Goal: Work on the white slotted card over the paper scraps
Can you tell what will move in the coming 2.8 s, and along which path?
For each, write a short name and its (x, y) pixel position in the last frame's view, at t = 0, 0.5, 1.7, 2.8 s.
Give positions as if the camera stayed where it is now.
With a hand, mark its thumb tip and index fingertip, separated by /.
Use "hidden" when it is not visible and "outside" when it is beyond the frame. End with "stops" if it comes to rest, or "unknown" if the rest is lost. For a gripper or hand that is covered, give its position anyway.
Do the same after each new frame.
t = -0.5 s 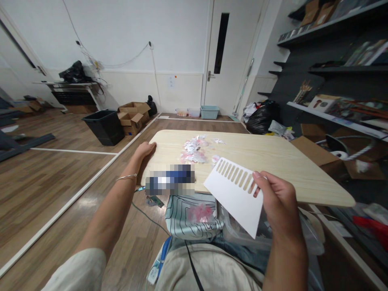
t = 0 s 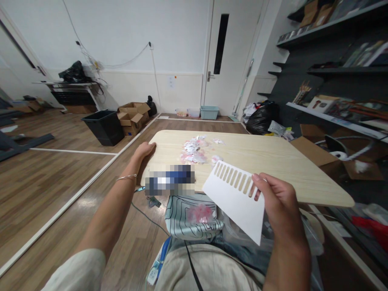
right hand: (249, 172)/(260, 196) (250, 173)/(263, 195) (254, 172)/(264, 196) (256, 176)/(266, 201)

